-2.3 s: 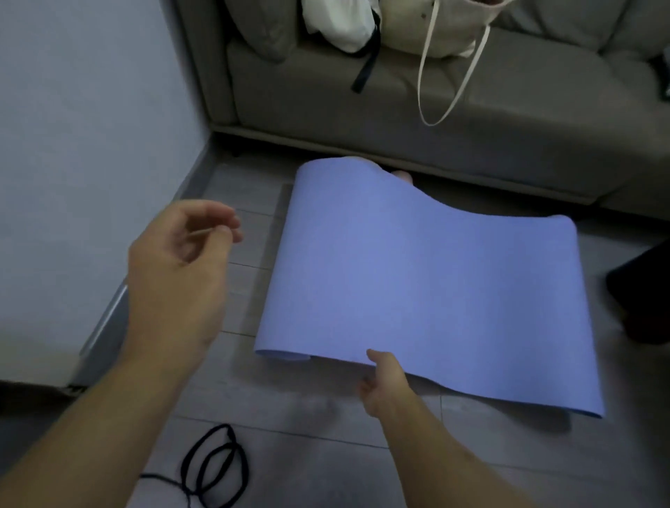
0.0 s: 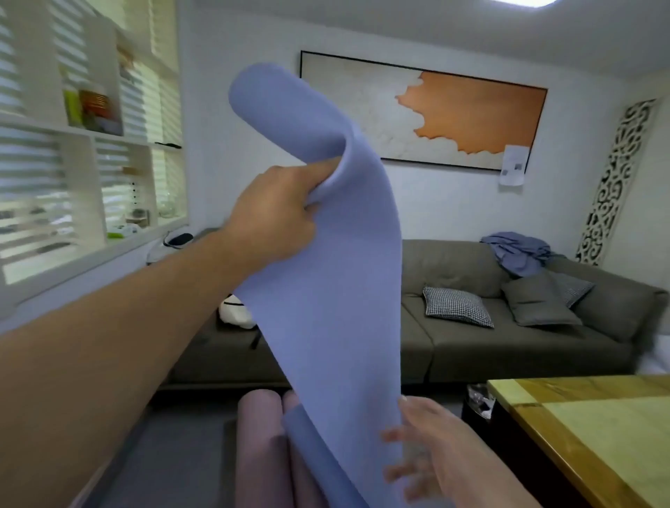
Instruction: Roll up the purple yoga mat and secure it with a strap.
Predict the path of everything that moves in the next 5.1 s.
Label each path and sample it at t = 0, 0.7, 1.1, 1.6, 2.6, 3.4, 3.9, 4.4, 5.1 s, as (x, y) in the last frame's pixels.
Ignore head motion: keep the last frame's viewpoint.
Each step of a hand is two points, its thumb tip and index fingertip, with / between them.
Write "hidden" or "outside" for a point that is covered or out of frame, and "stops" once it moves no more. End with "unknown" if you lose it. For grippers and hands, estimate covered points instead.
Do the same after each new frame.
purple yoga mat: (337, 293) (313, 328) outside outside (87, 385) outside outside outside outside
left hand: (307, 201)/(357, 162) (263, 343)/(324, 328) (272, 485)/(353, 469) (181, 491)/(243, 470) (29, 316)/(99, 248) outside outside outside outside
right hand: (385, 411)/(383, 414) (261, 437)/(209, 474) (364, 470)/(405, 460) outside (273, 360)/(266, 327) outside outside outside outside

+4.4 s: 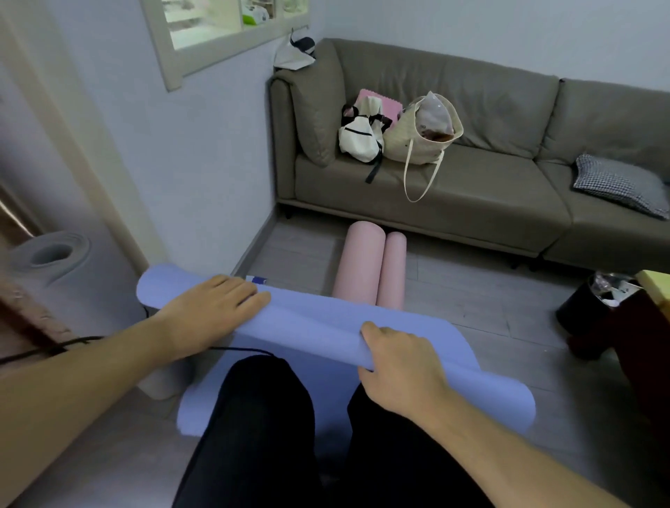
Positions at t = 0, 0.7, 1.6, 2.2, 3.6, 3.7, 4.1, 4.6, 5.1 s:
purple yoga mat: (319, 337) (342, 375) (337, 397) (331, 397) (326, 398) (326, 400) (328, 400) (329, 398) (322, 396)
left hand: (217, 308)/(258, 294) (322, 407)/(314, 383) (299, 459)/(276, 433) (300, 460)/(294, 430) (294, 451)/(292, 429) (294, 452)/(295, 437) (289, 448)/(293, 428) (288, 439)/(293, 426) (270, 489)/(287, 460)
right hand: (366, 359)/(366, 341) (380, 418)/(387, 398) (412, 453)/(427, 450) (393, 458)/(406, 449) (424, 451)/(418, 449) (423, 456)/(419, 454) (405, 456)/(398, 448) (401, 487)/(397, 454) (391, 446)/(387, 436)

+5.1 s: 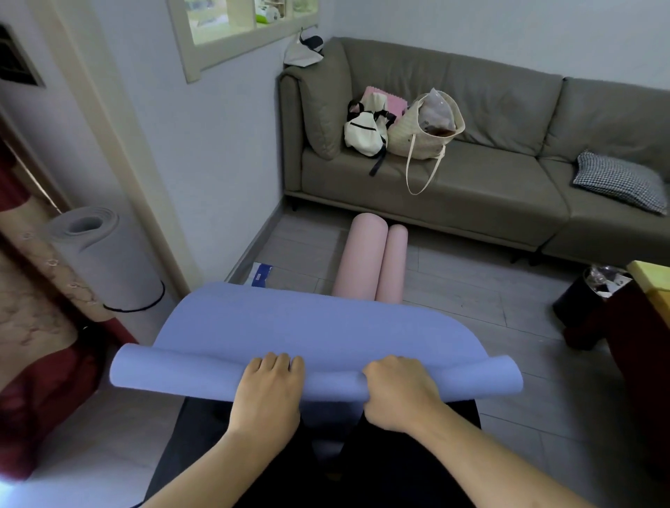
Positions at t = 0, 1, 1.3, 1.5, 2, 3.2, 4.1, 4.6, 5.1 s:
purple yoga mat: (319, 350) (325, 346) (323, 342) (322, 344) (322, 343) (326, 340) (329, 340) stops
left hand: (272, 424)/(287, 399) (294, 376)/(294, 365) (269, 405)/(280, 376) (281, 384)/(285, 368) (279, 407)/(287, 376) (293, 375)/(297, 356) (294, 370)/(295, 364) (274, 383)/(287, 348) (289, 359)/(293, 344)
right hand: (378, 393)/(376, 385) (393, 410)/(390, 382) (390, 383)/(387, 375) (387, 387)/(384, 370) (382, 383)/(376, 371) (390, 382)/(383, 367) (404, 379)/(410, 361) (394, 376)/(398, 363) (409, 403)/(405, 378)

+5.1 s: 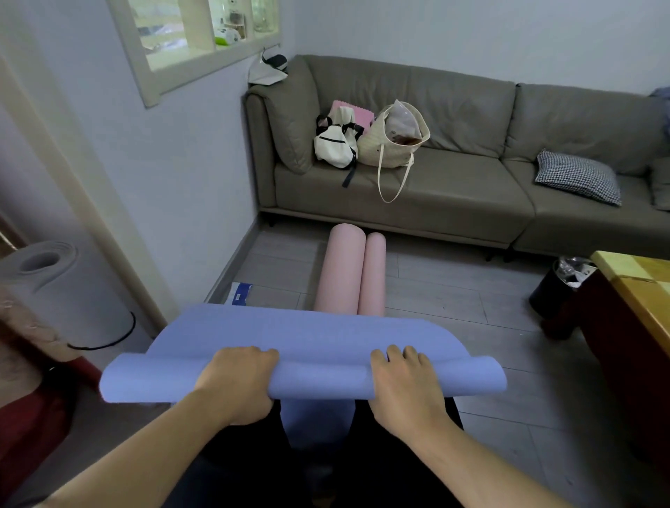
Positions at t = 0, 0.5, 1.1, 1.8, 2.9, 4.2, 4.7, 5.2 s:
left hand: (267, 384)/(271, 368) (275, 416)/(267, 386) (277, 389)/(278, 368) (281, 390)/(281, 371) (286, 393)/(285, 371) (285, 383)/(289, 364) (287, 369)/(290, 348) (287, 407)/(287, 372)
right hand: (393, 416)/(387, 390) (358, 423)/(358, 392) (357, 405)/(358, 379) (361, 389)/(355, 375) (361, 390)/(352, 370) (359, 407)/(350, 368) (354, 373)/(349, 352) (356, 393)/(347, 367)

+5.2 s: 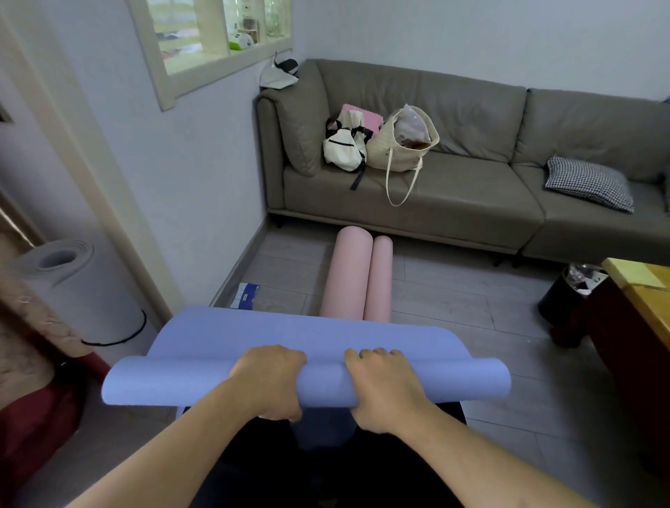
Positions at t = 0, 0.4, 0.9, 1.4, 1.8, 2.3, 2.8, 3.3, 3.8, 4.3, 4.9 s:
left hand: (295, 407)/(295, 373) (295, 390)/(299, 370) (301, 396)/(302, 368) (305, 387)/(308, 357) (309, 399)/(305, 366) (295, 392)/(295, 363) (302, 405)/(296, 370) (285, 381)/(297, 352) (291, 404)/(297, 368) (300, 395)/(297, 361) (285, 378)/(292, 352)
right hand: (364, 395)/(355, 369) (357, 399)/(354, 373) (355, 390)/(349, 369) (351, 383)/(350, 365) (355, 409)/(351, 375) (350, 385)/(345, 364) (358, 420)/(348, 376) (349, 386)/(342, 358) (358, 415)/(348, 374) (349, 411)/(344, 371) (345, 390)/(340, 351)

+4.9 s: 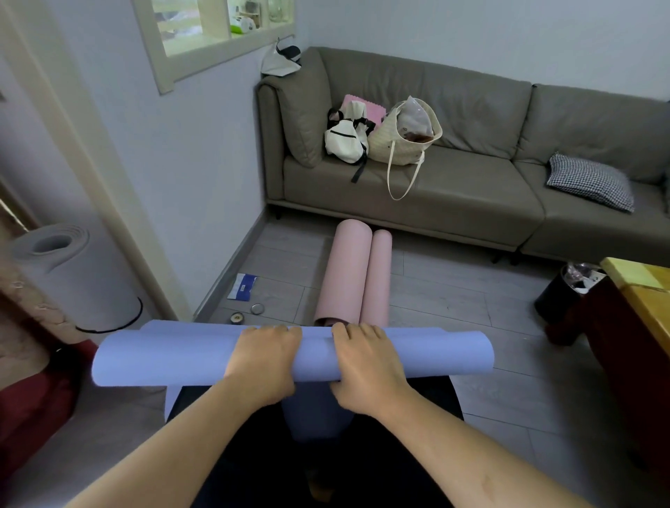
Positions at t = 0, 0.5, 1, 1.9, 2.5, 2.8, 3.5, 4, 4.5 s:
purple yoga mat: (312, 356) (312, 354) (313, 344) (304, 364) (305, 357) (306, 351) (305, 353) (312, 347) (312, 339)
left hand: (283, 370)/(290, 343) (274, 387)/(282, 345) (291, 362)/(291, 329) (277, 394)/(279, 355) (280, 372)/(282, 347) (279, 369)/(283, 337) (289, 376)/(287, 342) (288, 362)/(291, 327) (289, 354)/(288, 326)
right hand: (342, 382)/(338, 343) (343, 369)/(336, 338) (345, 368)/(341, 334) (343, 405)/(343, 349) (341, 400)/(340, 341) (352, 367)/(339, 335) (347, 392)/(342, 336) (353, 371)/(341, 338) (375, 375)/(348, 317)

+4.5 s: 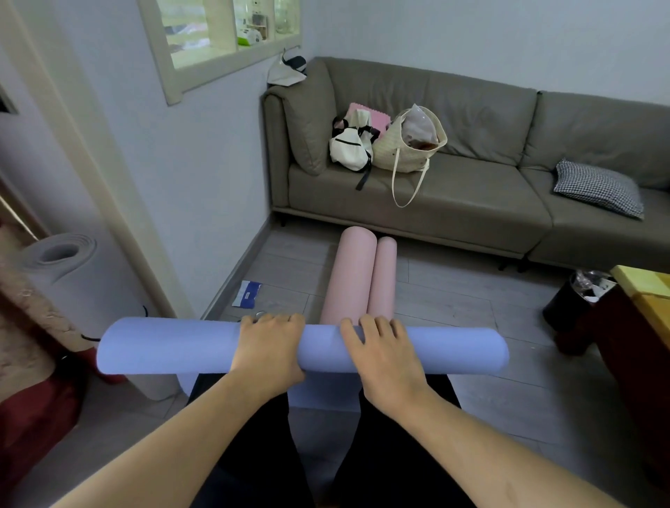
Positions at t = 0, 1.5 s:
purple yoga mat: (316, 350) (314, 372)
left hand: (293, 365)/(292, 336) (301, 404)/(305, 355)
right hand: (380, 387)/(352, 327) (363, 405)/(351, 359)

